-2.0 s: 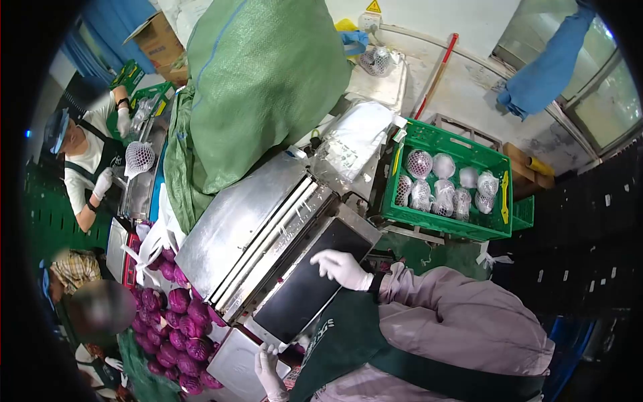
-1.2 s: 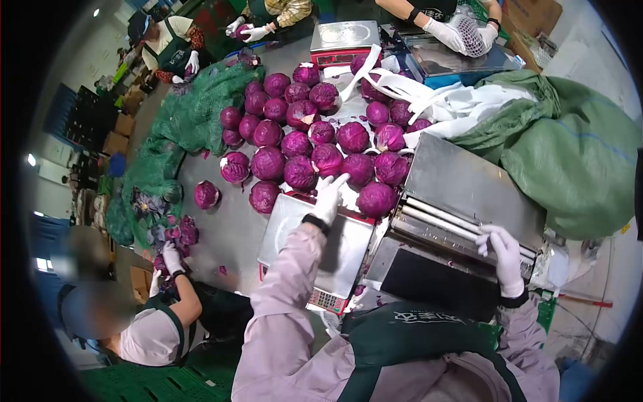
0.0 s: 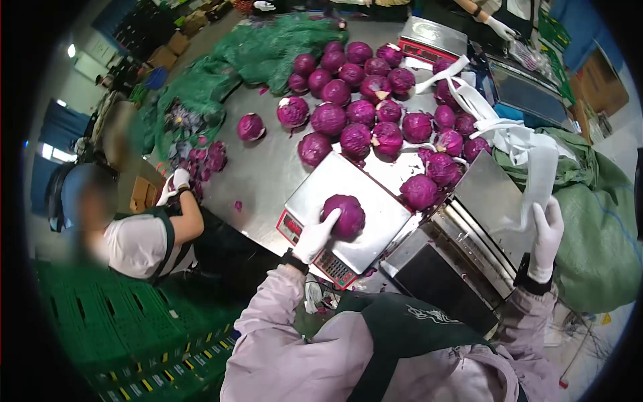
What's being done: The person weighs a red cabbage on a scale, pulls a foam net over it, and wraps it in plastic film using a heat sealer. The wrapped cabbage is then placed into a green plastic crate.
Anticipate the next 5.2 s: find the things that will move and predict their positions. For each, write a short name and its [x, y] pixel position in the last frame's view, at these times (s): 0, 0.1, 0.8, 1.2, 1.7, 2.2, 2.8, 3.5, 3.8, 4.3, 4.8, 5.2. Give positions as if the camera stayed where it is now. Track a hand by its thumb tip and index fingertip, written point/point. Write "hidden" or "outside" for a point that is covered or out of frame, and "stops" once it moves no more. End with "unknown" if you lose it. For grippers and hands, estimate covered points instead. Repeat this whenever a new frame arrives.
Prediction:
small red cabbage: [445, 117] [445, 117] [445, 117] [445, 117] [445, 117] [449, 108] [334, 156] [306, 203] [306, 203] [306, 203] [306, 203] [315, 199]
white foam net sleeve: [539, 186] [538, 209] [454, 303] [549, 285] hidden hidden hidden hidden hidden hidden hidden hidden
white foam net sleeve: hidden hidden hidden hidden [516, 250] [516, 221] [501, 276] [435, 337] [424, 347] [378, 295] [356, 253] [341, 216]
left hand: [338, 213]/[332, 207] [338, 215]/[330, 207] [427, 320]/[424, 314] [411, 303]/[420, 294] [416, 128]/[414, 118] [451, 118]/[449, 103] [348, 163]/[337, 143] [338, 244]/[333, 219] [399, 309]/[405, 295] [358, 266]/[370, 265] [324, 248]/[336, 242] [307, 194]/[313, 191]
right hand: [536, 206]/[535, 198] [533, 227]/[533, 216] [469, 296]/[495, 261] [531, 266]/[526, 255] [523, 199]/[515, 197] [520, 180]/[513, 180] [491, 220]/[480, 220] [421, 289]/[420, 284] [420, 287]/[417, 285] [420, 283]/[398, 284] [393, 238]/[398, 235] [369, 201]/[370, 203]

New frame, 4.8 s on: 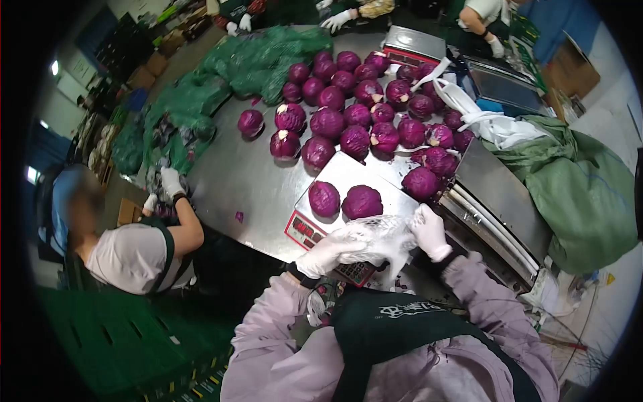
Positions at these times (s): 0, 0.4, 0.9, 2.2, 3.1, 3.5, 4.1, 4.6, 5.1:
red cabbage: [363, 203] [362, 206] [373, 240] [485, 204] [518, 213] stops
small red cabbage: [323, 199] [327, 197] hidden [473, 163] [528, 191] stops
white foam net sleeve: [382, 239] [352, 213] [373, 234] [476, 188] [522, 203] stops
clear plastic film sheet: hidden hidden hidden hidden [510, 231] [539, 239] [550, 210] [534, 248] [525, 188]
left hand: [356, 235]/[365, 228] [317, 195]/[321, 193] [339, 239]/[357, 235] [480, 170]/[475, 152] [479, 215]/[489, 222] [517, 217]/[520, 217] [556, 153]/[552, 149] [509, 238]/[506, 234] [515, 165]/[519, 167]
right hand: [410, 222]/[414, 219] [380, 193]/[378, 198] [393, 244]/[383, 241] [501, 211]/[488, 206] [529, 260]/[525, 255] [552, 283]/[547, 287] [544, 252]/[540, 253] [564, 257]/[561, 259] [547, 194]/[547, 176]

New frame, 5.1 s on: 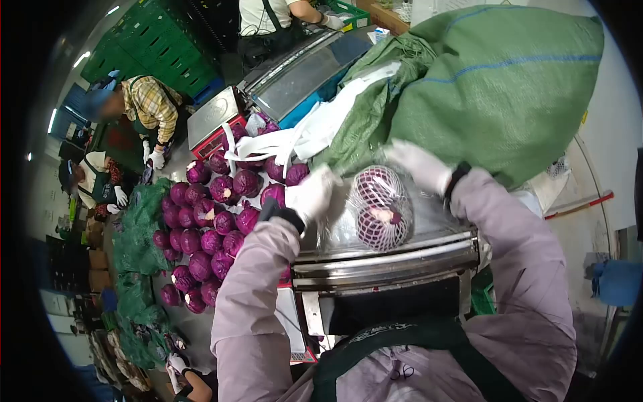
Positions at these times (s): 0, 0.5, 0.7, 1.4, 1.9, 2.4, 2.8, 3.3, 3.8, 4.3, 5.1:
red cabbage: [382, 225] [381, 237] [382, 238] [370, 179] [371, 182] [394, 344] [379, 348] [379, 352] [415, 352] outside [422, 394]
small red cabbage: [378, 188] [379, 198] [381, 201] [388, 211] [389, 217] [413, 314] [379, 319] [377, 322] [431, 315] [424, 401] [443, 401]
white foam net sleeve: [380, 208] [380, 221] [381, 238] [377, 190] [378, 198] [401, 332] [378, 339] [378, 341] [421, 338] outside [432, 398]
clear plastic film sheet: [367, 196] [383, 217] [383, 238] [373, 192] [375, 199] [391, 341] [378, 345] [378, 345] [419, 340] outside [432, 398]
left hand: [332, 186]/[340, 182] [362, 246]/[366, 218] [371, 253]/[380, 235] [328, 196]/[326, 172] [371, 228]/[352, 173] [360, 339]/[386, 343] [338, 367]/[358, 360] [307, 345]/[314, 349] [409, 339]/[419, 338] [410, 398]/[426, 379] [419, 401]/[426, 384]
right hand: [406, 167]/[387, 150] [401, 245]/[387, 207] [411, 239]/[396, 227] [413, 180]/[408, 163] [398, 204]/[386, 171] [436, 322]/[424, 325] [442, 334]/[435, 332] [459, 317]/[456, 321] [456, 337]/[452, 340] [417, 385]/[413, 382] [424, 376]/[411, 373]

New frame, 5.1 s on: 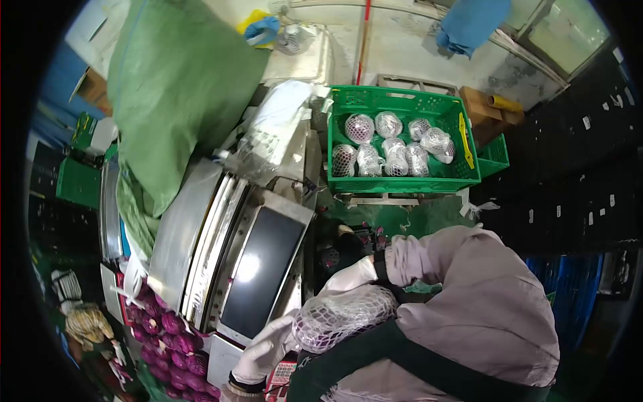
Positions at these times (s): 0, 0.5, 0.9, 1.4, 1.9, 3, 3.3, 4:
red cabbage: [323, 323] [446, 158] [443, 171] [437, 159] [434, 138] hidden hidden hidden
small red cabbage: [372, 307] [430, 146] [447, 161] [436, 149] hidden hidden hidden hidden
white foam net sleeve: [345, 317] [441, 152] [444, 168] [436, 151] [433, 137] hidden hidden hidden
clear plastic film sheet: [345, 317] [441, 152] [444, 168] [436, 151] [433, 137] hidden hidden hidden
netted, film-wrapped cabbage pack: [438, 144] [438, 144] [438, 144] [438, 144] [409, 128] hidden hidden hidden
left hand: [267, 341]/[291, 316] [317, 211]/[327, 218] [316, 189]/[322, 198] [318, 180]/[320, 191] [304, 211]/[311, 212] [205, 385]/outside [213, 395]/[220, 401] [205, 400]/[210, 398]
right hand: [323, 303]/[321, 309] [440, 143]/[429, 148] [444, 156]/[447, 159] [442, 158]/[449, 145] [408, 128]/[416, 124] [172, 351]/[170, 348] [149, 308]/[150, 305] [112, 310]/[109, 311]

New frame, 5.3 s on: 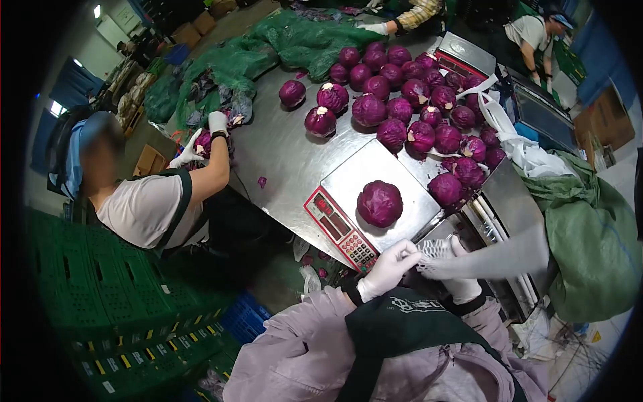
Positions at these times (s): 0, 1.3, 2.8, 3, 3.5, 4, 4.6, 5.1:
red cabbage: [380, 203] [445, 281] [530, 239] [530, 239] [530, 239] [508, 287] [471, 307] [432, 317]
white foam net sleeve: [477, 259] [438, 280] [521, 237] [521, 237] [521, 237] [493, 287] [457, 304] [421, 311]
clear plastic film sheet: hidden hidden [519, 257] [521, 257] [549, 229] [512, 286] [477, 310] [435, 319]
left hand: [419, 258]/[419, 260] [470, 247]/[472, 244] [505, 227]/[503, 228] [505, 227]/[504, 228] [538, 199]/[550, 199] [508, 286]/[498, 287] [449, 262]/[447, 274] [460, 314]/[459, 312]
right hand: [456, 236]/[430, 241] [473, 266]/[454, 257] [528, 292]/[527, 288] [536, 284]/[534, 285] [566, 243]/[571, 225] [528, 295]/[508, 301] [505, 336]/[498, 338] [432, 334]/[427, 335]

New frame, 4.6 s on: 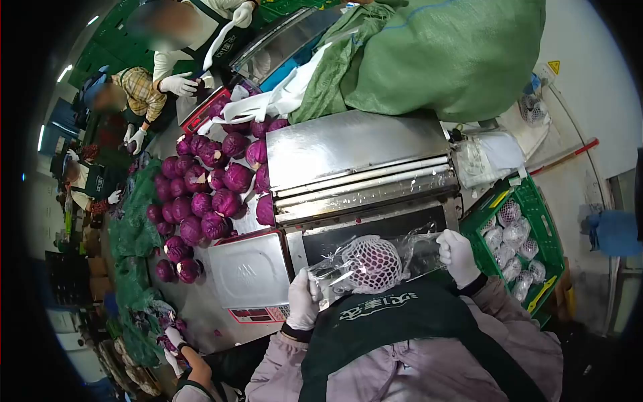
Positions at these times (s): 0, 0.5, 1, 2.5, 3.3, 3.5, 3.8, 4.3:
red cabbage: [373, 265] [380, 286] [474, 269] hidden hidden hidden hidden hidden
large red cabbage: [192, 229] [192, 229] hidden [198, 224] [196, 249] [218, 270] [219, 286] [219, 286]
white foam net sleeve: [373, 265] [376, 286] [470, 270] hidden hidden hidden hidden hidden
white foam net sleeve: hidden hidden hidden [233, 115] [346, 202] [350, 233] [333, 294] [271, 295]
clear plastic film sheet: [377, 264] [382, 286] [475, 269] hidden hidden hidden hidden hidden
left hand: [305, 271]/[313, 279] [384, 269]/[387, 265] [459, 278]/[462, 272] [184, 224]/[193, 227] [192, 250]/[187, 243] [214, 269]/[207, 256] [254, 297]/[227, 277] [244, 315]/[250, 312]
right hand: [446, 233]/[441, 244] [405, 288]/[407, 289] [464, 256]/[459, 247] [250, 119]/[250, 115] [298, 177]/[299, 174] [296, 210]/[298, 206] [283, 271]/[276, 271] [278, 296]/[274, 297]

